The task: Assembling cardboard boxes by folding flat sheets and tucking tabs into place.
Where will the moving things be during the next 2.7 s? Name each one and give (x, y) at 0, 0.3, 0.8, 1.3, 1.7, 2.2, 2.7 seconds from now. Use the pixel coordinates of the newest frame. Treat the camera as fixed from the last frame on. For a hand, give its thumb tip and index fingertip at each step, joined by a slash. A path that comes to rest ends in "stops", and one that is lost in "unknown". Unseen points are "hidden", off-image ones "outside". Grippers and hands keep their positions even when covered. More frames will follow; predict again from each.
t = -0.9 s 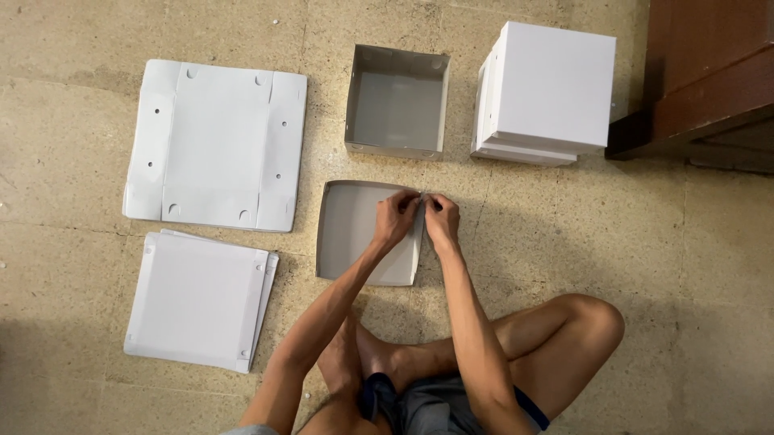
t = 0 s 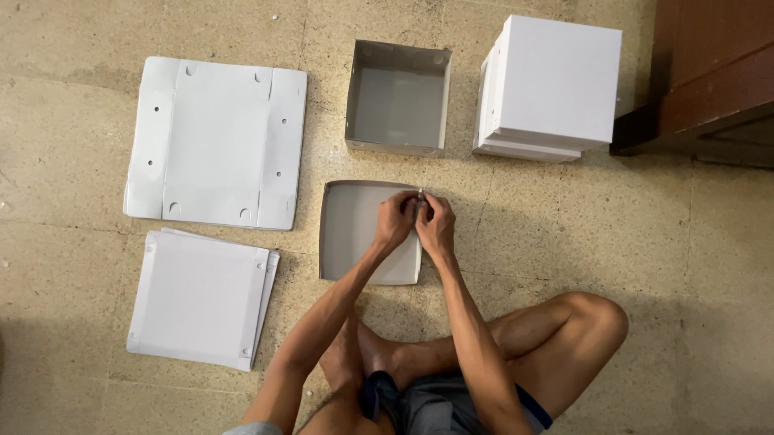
left hand: (413, 202)/(419, 195) (333, 202)/(323, 186) (333, 197)/(342, 177) (331, 195)/(341, 194) stops
right hand: (424, 205)/(423, 191) (415, 198)/(425, 188) (416, 190)/(414, 180) (423, 191)/(408, 191) (422, 194)/(410, 192) (421, 197)/(411, 195) (421, 201)/(413, 197)

